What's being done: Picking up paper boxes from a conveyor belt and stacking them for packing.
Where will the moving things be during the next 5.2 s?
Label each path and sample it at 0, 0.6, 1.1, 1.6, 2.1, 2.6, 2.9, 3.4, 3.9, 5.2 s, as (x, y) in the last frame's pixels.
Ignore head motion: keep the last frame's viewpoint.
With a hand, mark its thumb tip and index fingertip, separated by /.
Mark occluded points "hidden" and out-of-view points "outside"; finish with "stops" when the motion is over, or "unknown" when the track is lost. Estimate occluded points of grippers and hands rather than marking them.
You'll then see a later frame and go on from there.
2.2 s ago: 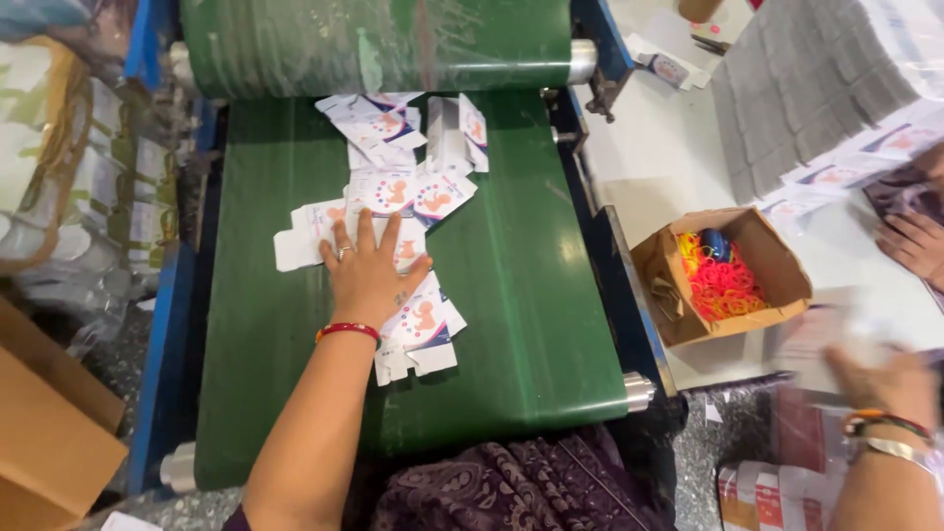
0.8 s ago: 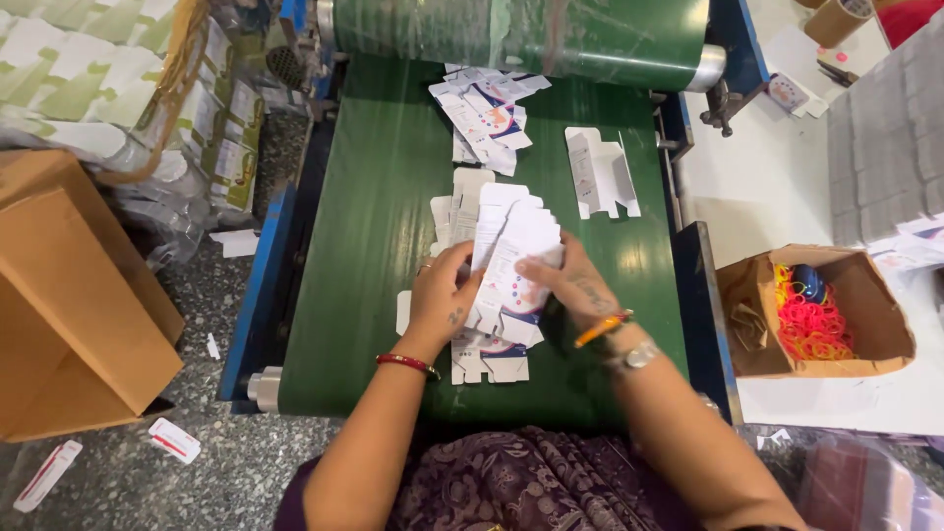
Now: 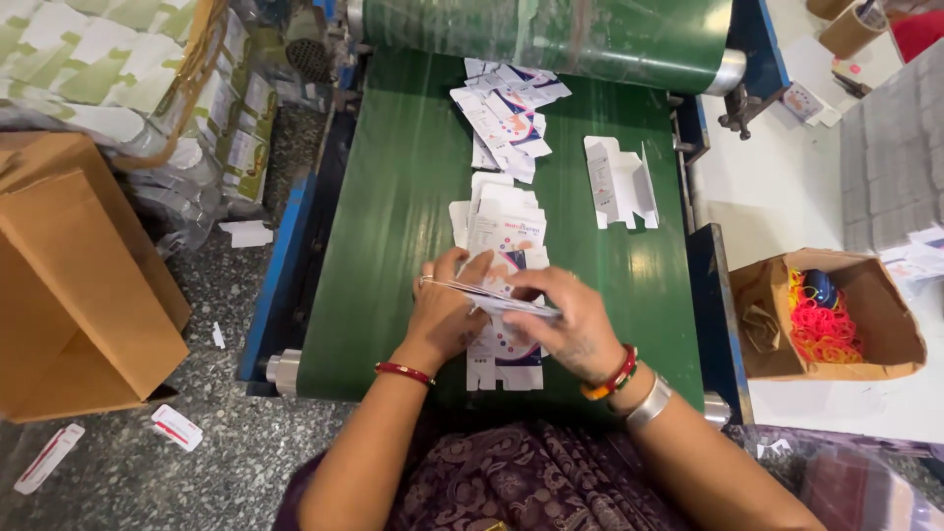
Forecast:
stack of flat printed paper boxes: (499, 299) (627, 244) (615, 279) (623, 277) (588, 307) (509, 330) (514, 359) (585, 321) (552, 334) (558, 316)
left hand: (487, 308)/(486, 259) (474, 298)/(435, 252) (485, 276)/(481, 259) (496, 290)/(495, 279) (537, 267)/(537, 259) (458, 274)/(448, 257) (508, 368)/(470, 328) (517, 397)/(517, 376) (517, 353)/(508, 318) (498, 368)/(484, 299)
right hand: (517, 304)/(528, 272) (636, 253)/(652, 211) (638, 315)/(643, 282) (666, 288)/(670, 247) (653, 295)/(648, 261) (509, 282)/(542, 255) (514, 354)/(549, 306) (616, 312)/(624, 273) (556, 368)/(559, 316) (557, 374)/(585, 304)

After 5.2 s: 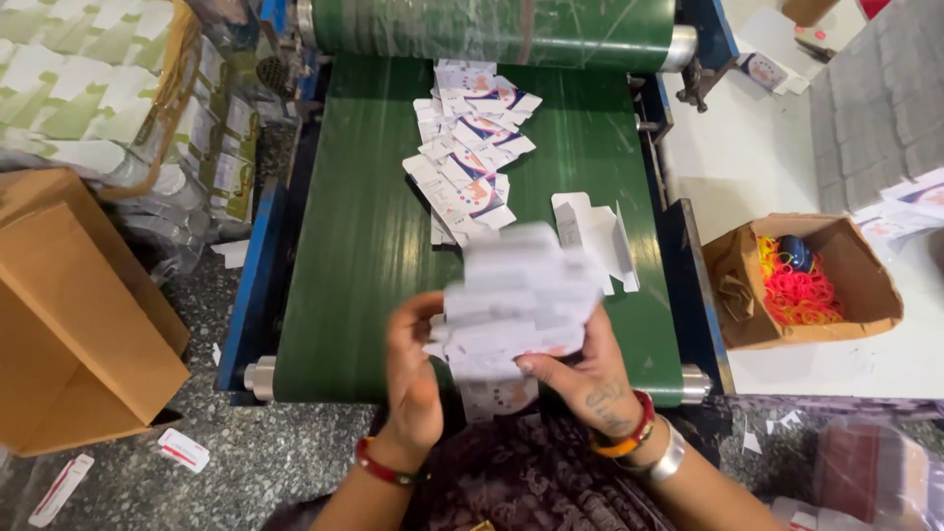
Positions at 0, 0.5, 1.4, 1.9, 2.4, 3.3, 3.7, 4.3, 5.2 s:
stack of flat printed paper boxes: (516, 307) (391, 237) (414, 266) (354, 307) (448, 280) (542, 275) (566, 301) (587, 310) (473, 312)
unfolded white paper box: (599, 240) (599, 240) (599, 240) (572, 271) (606, 289) hidden hidden hidden hidden
left hand: (458, 361)/(444, 297) (392, 289)/(362, 256) (420, 323)/(391, 283) (361, 357)/(335, 312) (441, 314)/(417, 282) (535, 341)/(513, 293) (537, 338)/(521, 301) (572, 355)/(534, 271) (457, 307)/(458, 298)
right hand: (522, 363)/(544, 293) (499, 395)/(501, 376) (570, 320)/(609, 262) (561, 295)/(581, 279) (606, 298)/(628, 289) (561, 346)/(605, 258) (642, 295)/(624, 286) (603, 374)/(620, 308) (487, 312)/(479, 291)

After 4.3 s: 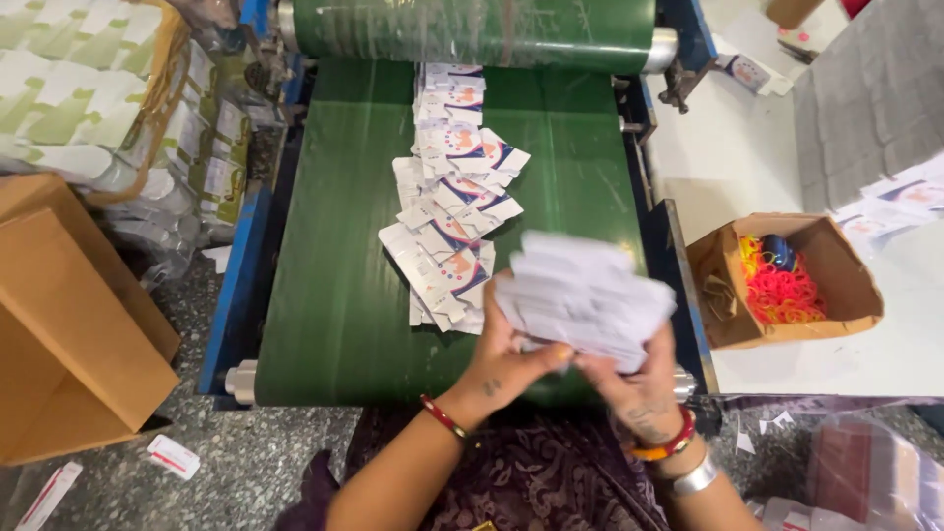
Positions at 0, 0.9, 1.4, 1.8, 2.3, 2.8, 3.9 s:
stack of flat printed paper boxes: (580, 302) (467, 307) (443, 377) (398, 398) (430, 417) (450, 412) (508, 312)
loose bunch of flat printed paper boxes: (447, 251) (447, 251) (487, 248) (509, 269) (527, 303) (689, 246) hidden
left hand: (564, 347)/(527, 263) (451, 302)/(453, 293) (439, 397)/(430, 362) (388, 423)/(382, 389) (421, 443)/(418, 388) (441, 432)/(441, 389) (493, 371)/(482, 329)
right hand: (596, 366)/(614, 301) (481, 307)/(473, 286) (543, 226)/(548, 225) (560, 278)/(551, 280) (601, 351)/(565, 320) (695, 267)/(726, 233) (552, 372)/(552, 340)

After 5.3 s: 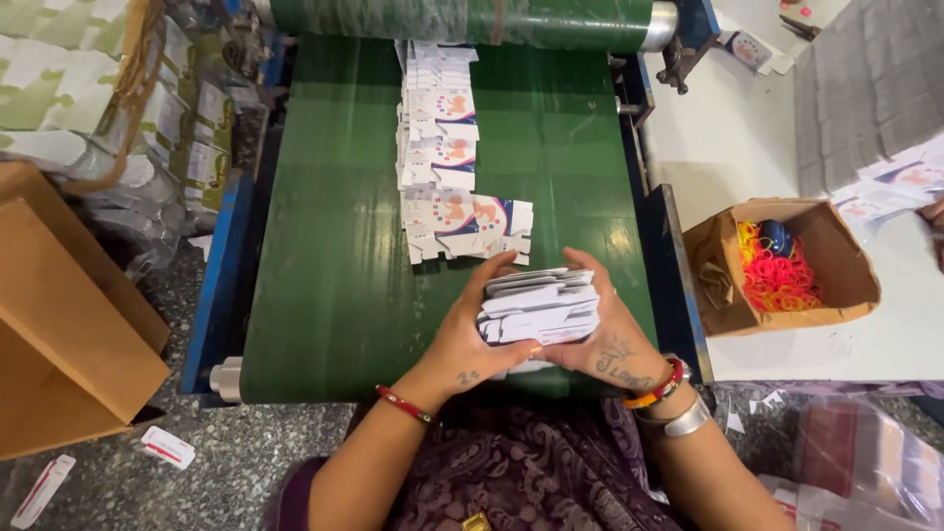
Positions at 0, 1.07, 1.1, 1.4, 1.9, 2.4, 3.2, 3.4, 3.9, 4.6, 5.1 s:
stack of flat printed paper boxes: (538, 310) (510, 324) (516, 328) (494, 304) (615, 346) (615, 312) (544, 313) (537, 288) (606, 327) (574, 345) (645, 284)
small bunch of flat printed paper boxes: (475, 227) (475, 227) (475, 227) (475, 227) (475, 227) (475, 227) (459, 339) (469, 378) (478, 382) (502, 373) (517, 400)
left hand: (536, 355)/(514, 257) (515, 340)/(518, 307) (515, 338)/(520, 303) (482, 298)/(483, 281) (599, 365)/(577, 315) (583, 389)/(532, 292) (462, 316)/(460, 301) (475, 339)/(476, 320) (448, 364)/(445, 347) (510, 362)/(516, 336) (506, 367)/(507, 350)
right hand: (537, 356)/(569, 256) (580, 345)/(592, 348) (579, 349)/(589, 352) (783, 320)/(797, 325) (602, 386)/(664, 281) (595, 356)/(608, 299) (549, 331)/(523, 310) (550, 308)/(527, 288) (627, 329)/(605, 312) (598, 370)/(572, 323) (656, 320)/(658, 274)

